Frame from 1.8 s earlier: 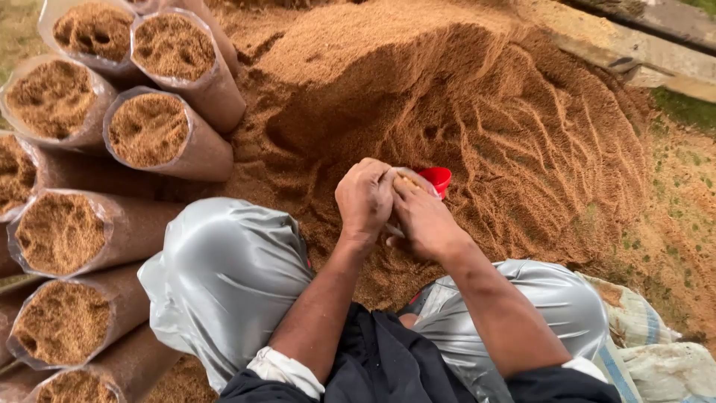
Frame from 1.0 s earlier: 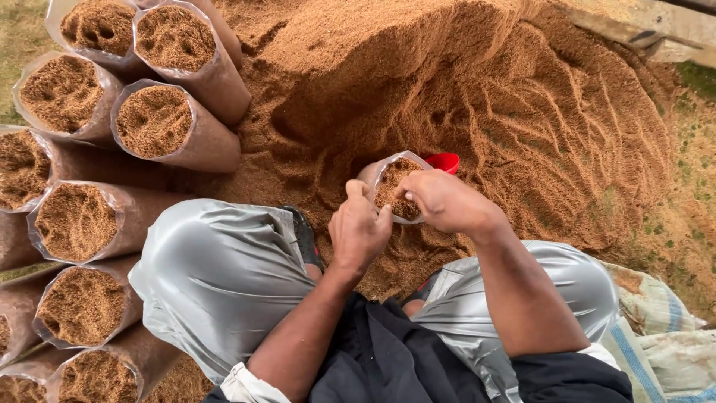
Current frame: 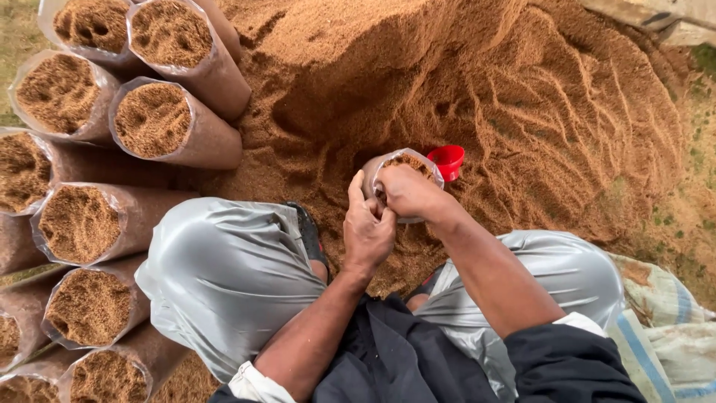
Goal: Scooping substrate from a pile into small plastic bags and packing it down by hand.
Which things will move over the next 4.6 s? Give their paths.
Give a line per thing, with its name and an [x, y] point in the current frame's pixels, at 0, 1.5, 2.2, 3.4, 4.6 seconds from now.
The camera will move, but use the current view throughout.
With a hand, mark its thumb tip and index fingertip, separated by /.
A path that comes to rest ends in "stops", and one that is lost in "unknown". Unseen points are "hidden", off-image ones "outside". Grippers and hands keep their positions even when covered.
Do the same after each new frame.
clear plastic bag filled with substrate: [403, 179] [406, 195] [418, 189] [403, 186] [415, 157]
red plastic funnel scoop: [446, 162] [446, 162] [446, 162] [457, 155] [466, 115]
left hand: [382, 213]/[357, 175] [420, 168]/[428, 173] [403, 160]/[412, 154] [406, 218]/[360, 169] [422, 187]/[372, 149]
right hand: [378, 191]/[375, 207] [446, 191]/[440, 193] [449, 186]/[444, 187] [458, 162]/[469, 159] [481, 117]/[472, 118]

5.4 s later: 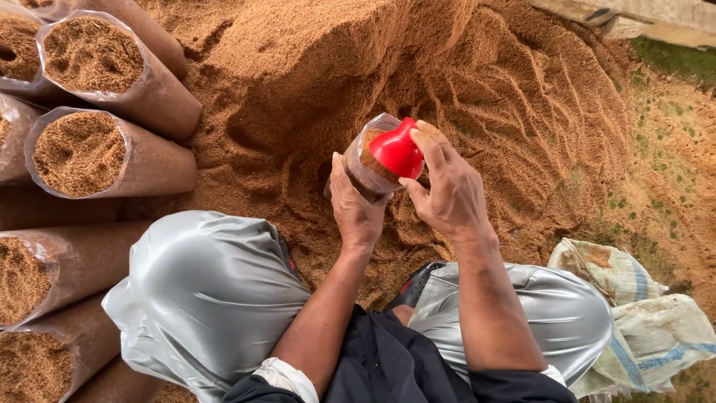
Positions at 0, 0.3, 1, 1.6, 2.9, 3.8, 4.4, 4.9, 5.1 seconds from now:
clear plastic bag filled with substrate: [374, 158] [383, 157] [371, 157] [368, 155] [381, 152] [382, 160] [377, 168] [372, 171] [370, 172]
red plastic funnel scoop: [398, 150] [424, 126] [439, 139] [395, 106] [413, 136] [452, 123] [414, 183] stops
left hand: [393, 192]/[334, 152] [393, 194]/[335, 153] [384, 191]/[323, 154] [373, 191]/[319, 153] [392, 188]/[335, 149] [387, 197]/[333, 154] [383, 200]/[332, 160] [357, 212]/[330, 167] [341, 193]/[337, 175]
right hand: [404, 175]/[415, 133] [425, 161]/[449, 116] [433, 140]/[452, 142] [389, 116]/[402, 117] [417, 156]/[430, 135] [461, 142]/[478, 133] [441, 151]/[452, 134] [375, 198]/[370, 178] [371, 201]/[360, 187]

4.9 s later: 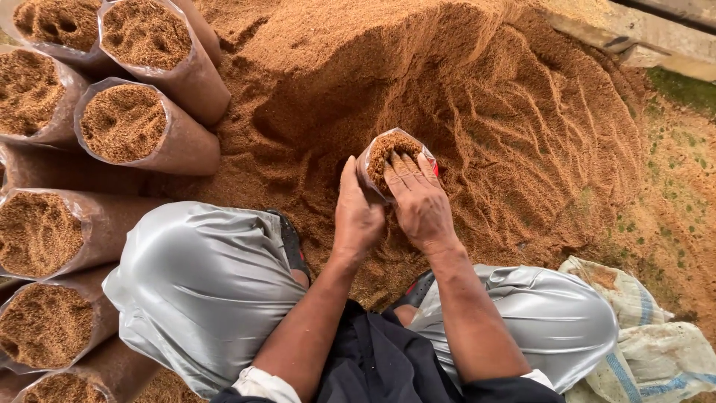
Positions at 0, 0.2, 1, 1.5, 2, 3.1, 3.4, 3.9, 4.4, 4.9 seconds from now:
clear plastic bag filled with substrate: [392, 163] [390, 164] [394, 174] [393, 176] [385, 193] [386, 187] [381, 188] [391, 195] [386, 188] [363, 114]
left hand: [373, 202]/[352, 156] [361, 180]/[359, 163] [358, 173]/[366, 179] [360, 173]/[366, 180] [368, 209]/[366, 222] [405, 192]/[409, 206] [427, 202]/[424, 205] [369, 196]/[360, 200] [356, 191]/[366, 203] [316, 123]/[330, 137]
right hand: [392, 190]/[388, 171] [388, 193]/[378, 179] [380, 211]/[371, 179] [394, 216]/[381, 174] [405, 202]/[392, 207] [423, 208]/[433, 199] [429, 203]/[436, 200] [422, 197]/[431, 203] [429, 184]/[425, 191] [437, 109]/[460, 111]

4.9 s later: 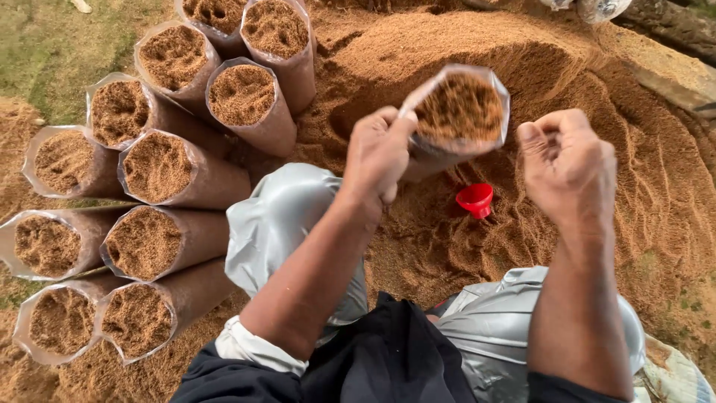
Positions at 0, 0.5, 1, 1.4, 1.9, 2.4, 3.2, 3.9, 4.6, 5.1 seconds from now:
clear plastic bag filled with substrate: [453, 118] [309, 74] [257, 173] [247, 167] stops
left hand: [410, 118]/[419, 132] [246, 87]/[239, 116] [214, 198]/[209, 222] [217, 197]/[218, 216] [214, 195]/[220, 210] [222, 182]/[238, 194] [246, 191]/[235, 188] [232, 180]/[232, 190] [245, 179]/[240, 192] [245, 179]/[239, 189]
right hand: [520, 126]/[538, 134] [531, 151]/[557, 139] [517, 161]/[540, 146] [507, 164]/[531, 147] [494, 165]/[517, 149] [493, 170]/[514, 154] [495, 176]/[515, 157] stops

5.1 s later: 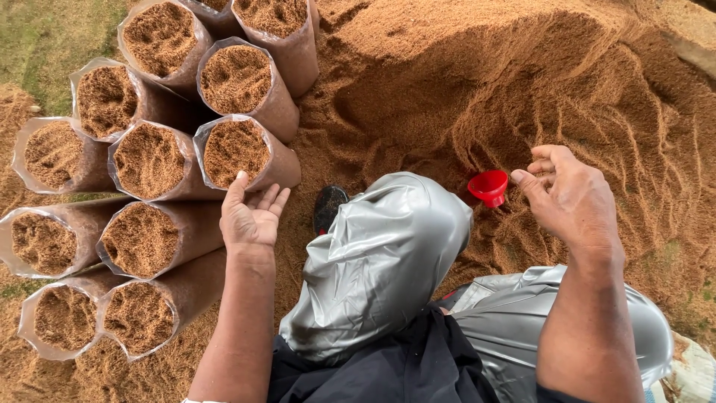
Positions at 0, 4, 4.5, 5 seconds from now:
empty clear plastic bag: hidden [611, 346] [660, 205] [520, 145]
left hand: [246, 175]/[241, 183] [406, 167]/[405, 127] [569, 196]/[563, 170] [500, 135]/[493, 114]
right hand: [513, 173]/[535, 151] [617, 347]/[617, 341] [659, 206]/[678, 202] [509, 173]/[527, 147]

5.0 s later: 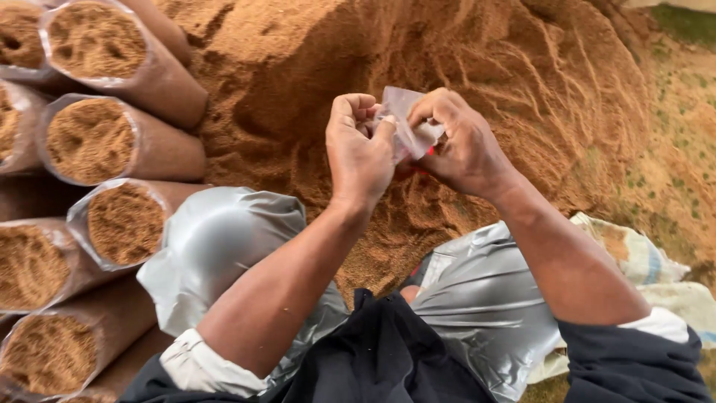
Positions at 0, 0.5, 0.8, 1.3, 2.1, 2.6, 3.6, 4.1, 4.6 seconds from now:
empty clear plastic bag: [406, 124] [339, 126] [342, 141] [333, 157] [376, 161] [352, 168] [377, 180] [382, 183] [373, 178]
left hand: [387, 118]/[373, 100] [366, 121]/[353, 120] [371, 132]/[369, 133] [349, 139]/[353, 134] [373, 168]/[373, 177] [344, 174]/[343, 167] [349, 157]/[363, 176] [344, 154]/[355, 170] [354, 152]/[345, 165]
right hand: [401, 159]/[412, 125] [394, 139]/[380, 132] [383, 131]/[384, 131] [374, 138]/[378, 151] [407, 116]/[404, 131] [353, 157]/[368, 170] [403, 148]/[401, 156] [403, 148]/[388, 168] [383, 159]/[387, 167]

